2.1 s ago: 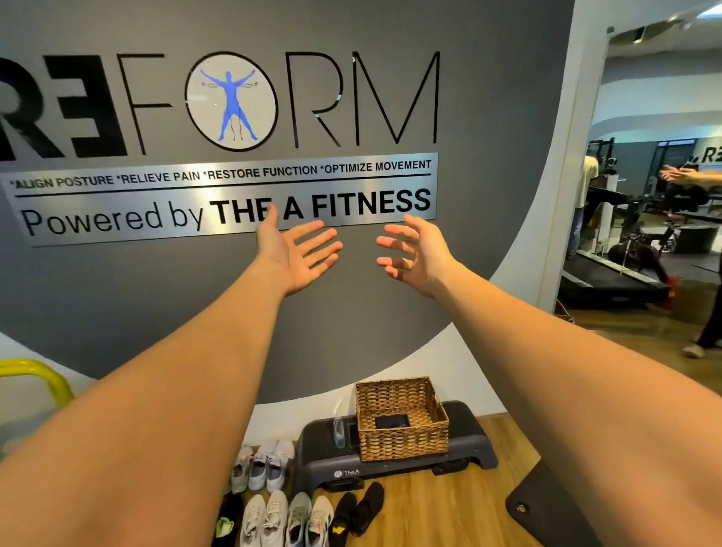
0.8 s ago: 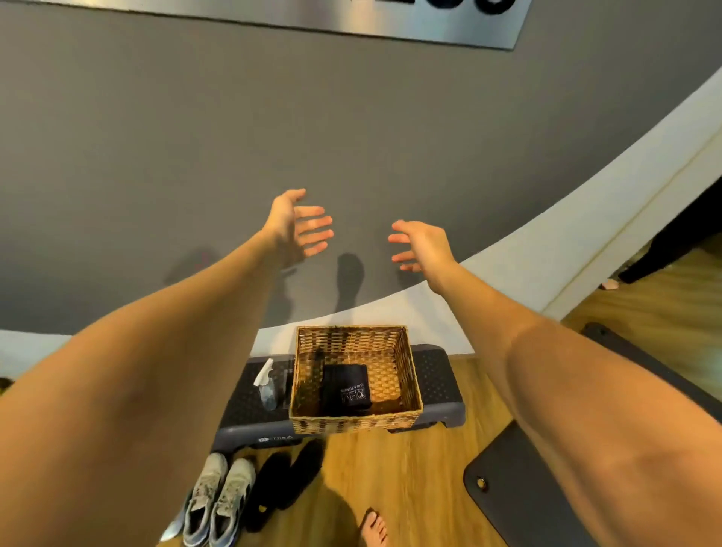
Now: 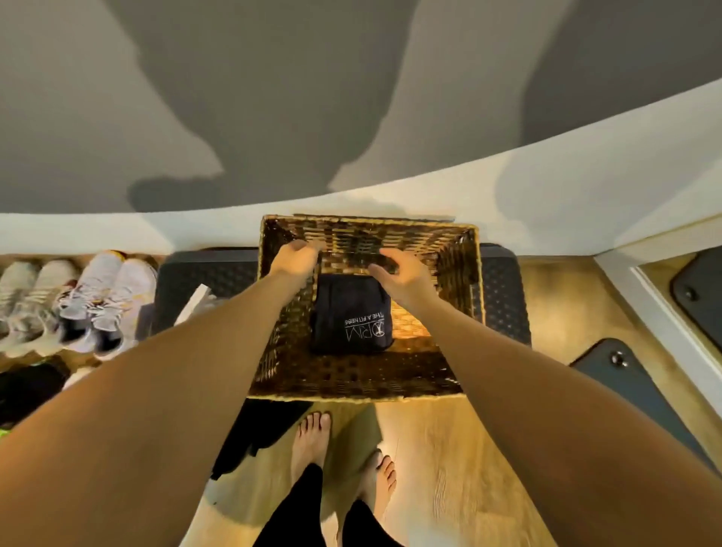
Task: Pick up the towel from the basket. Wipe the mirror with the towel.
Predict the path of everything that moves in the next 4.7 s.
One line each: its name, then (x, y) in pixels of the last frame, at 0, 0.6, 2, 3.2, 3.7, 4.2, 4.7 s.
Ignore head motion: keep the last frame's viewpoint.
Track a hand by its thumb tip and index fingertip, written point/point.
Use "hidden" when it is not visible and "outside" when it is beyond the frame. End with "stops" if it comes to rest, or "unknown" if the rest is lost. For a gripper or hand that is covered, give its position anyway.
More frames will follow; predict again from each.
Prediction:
left hand: (324, 246)/(315, 253) (338, 295)/(316, 285) unknown
right hand: (369, 270)/(380, 256) (363, 304)/(381, 280) unknown

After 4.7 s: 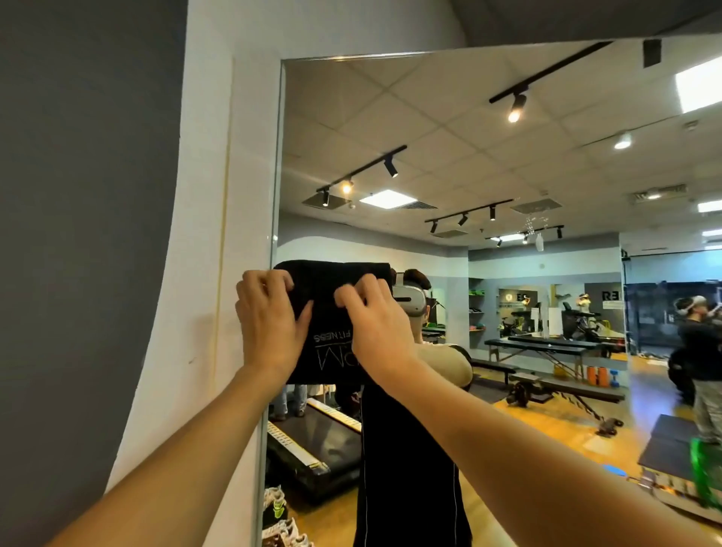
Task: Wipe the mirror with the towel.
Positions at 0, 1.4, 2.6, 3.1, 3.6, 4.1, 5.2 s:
black folded towel with white logo: (329, 319) (317, 212) (323, 108) (342, 108) (443, 103) (563, 104) (703, 121)
left hand: (306, 305)/(290, 287) (303, 198)/(294, 163) (307, 82)/(302, 52) (336, 78)/(330, 44) (436, 74)/(432, 37) (571, 78)/(561, 41) (710, 97)/(701, 55)
right hand: (356, 331)/(344, 295) (316, 198)/(314, 166) (321, 76)/(313, 49) (350, 76)/(344, 51) (454, 74)/(447, 44) (589, 76)/(581, 44) outside

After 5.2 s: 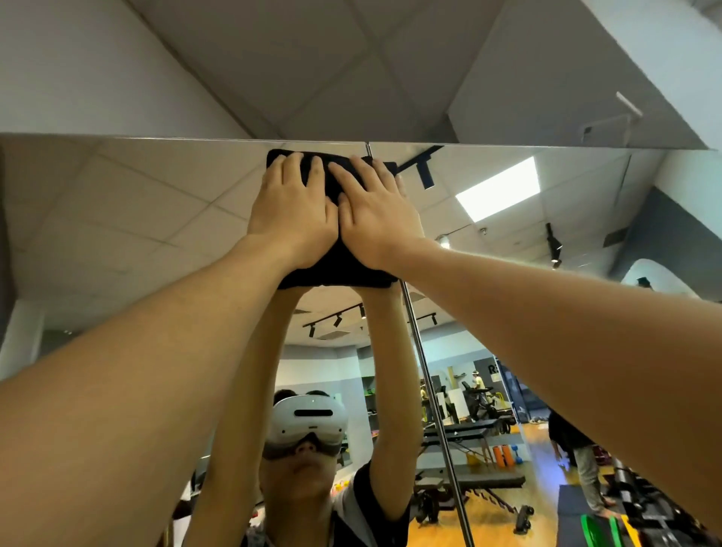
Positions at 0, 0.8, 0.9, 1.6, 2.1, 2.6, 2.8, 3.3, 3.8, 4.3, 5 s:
black folded towel with white logo: (336, 220) (327, 196) (326, 200) (321, 237) (273, 238) (125, 252) (38, 259) outside outside outside outside
left hand: (324, 195)/(310, 157) (318, 169)/(299, 133) (318, 177)/(299, 140) (313, 214)/(294, 171) (255, 215)/(242, 172) (97, 225)/(88, 174) (1, 230)/outside outside outside outside outside
right hand: (342, 194)/(337, 164) (336, 162)/(328, 144) (337, 173)/(329, 148) (330, 211)/(327, 174) (273, 214)/(280, 176) (115, 227)/(137, 182) (19, 232)/(51, 185) outside outside outside outside

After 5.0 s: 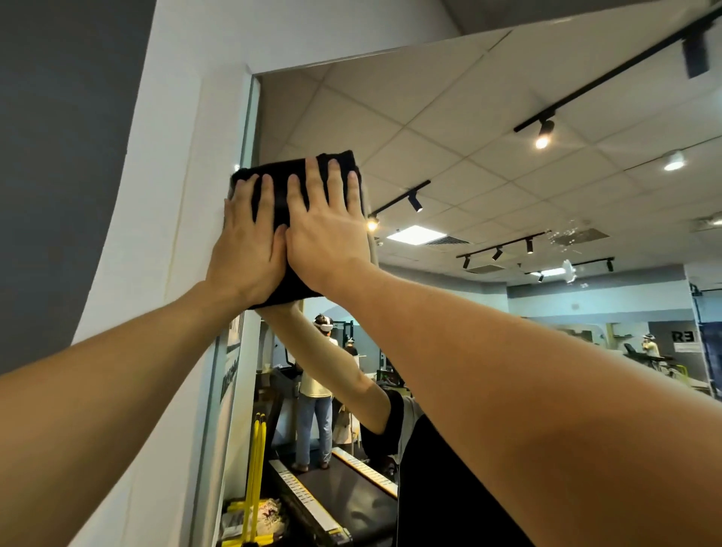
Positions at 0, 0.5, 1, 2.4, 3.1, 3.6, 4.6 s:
black folded towel with white logo: (296, 229) (422, 229) (673, 218) outside (642, 269) (452, 262) (282, 263)
left hand: (282, 223)/(262, 180) (421, 224)/(395, 177) (685, 216)/(638, 159) outside (620, 276)/(586, 212) (430, 264)/(415, 209) (257, 267)/(245, 223)
right hand: (292, 218)/(300, 171) (433, 220)/(440, 167) (697, 214)/(695, 154) outside (645, 272)/(639, 204) (447, 262)/(458, 205) (263, 266)/(277, 218)

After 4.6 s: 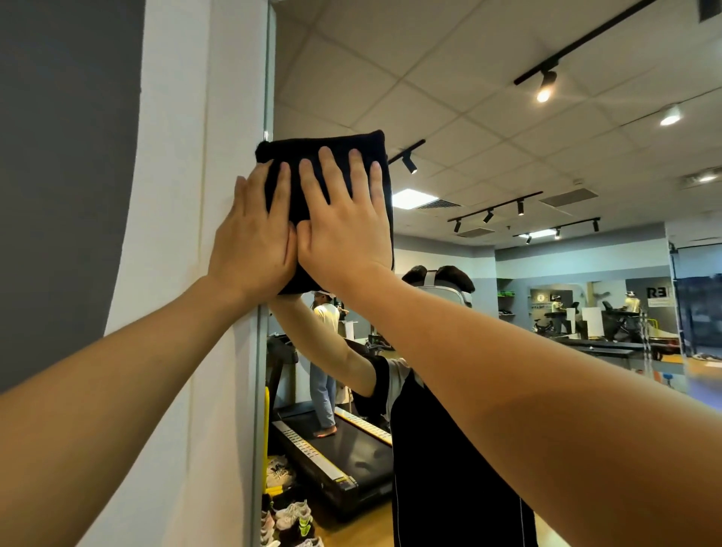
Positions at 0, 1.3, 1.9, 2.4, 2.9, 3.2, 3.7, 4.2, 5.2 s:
black folded towel with white logo: (323, 212) (402, 301) (574, 325) outside (560, 238) (636, 288) (649, 151) (423, 288) outside
left hand: (298, 216)/(280, 170) (398, 310)/(372, 258) (575, 342)/(535, 281) outside/(712, 182) (535, 256)/(518, 200) (634, 311)/(591, 251) (621, 142)/(611, 79) (413, 311)/(388, 255) outside
right hand: (305, 215)/(316, 162) (413, 318)/(410, 261) (594, 342)/(586, 281) outside (571, 253)/(570, 195) (657, 312)/(643, 248) (653, 149)/(640, 92) (429, 310)/(416, 249) outside

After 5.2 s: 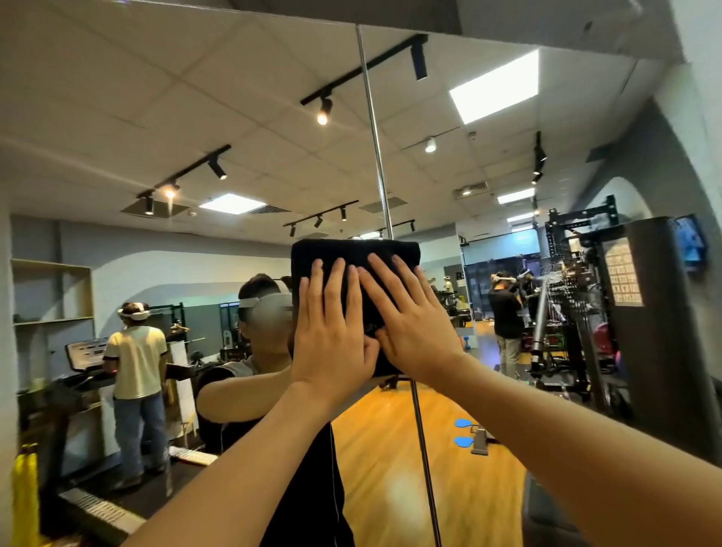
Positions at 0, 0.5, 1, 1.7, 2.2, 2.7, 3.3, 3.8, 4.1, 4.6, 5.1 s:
black folded towel with white logo: (357, 306) (362, 395) (324, 407) (64, 472) outside outside outside outside outside outside (367, 531)
left hand: (361, 329)/(347, 272) (357, 418)/(350, 361) (312, 430)/(303, 370) (33, 512)/(6, 440) outside outside outside outside outside outside/(239, 546) outside/(357, 513)
right hand: (374, 318)/(365, 270) (376, 418)/(368, 359) (325, 438)/(323, 371) (38, 535)/(45, 439) outside outside outside outside outside outside/(264, 536) outside/(377, 504)

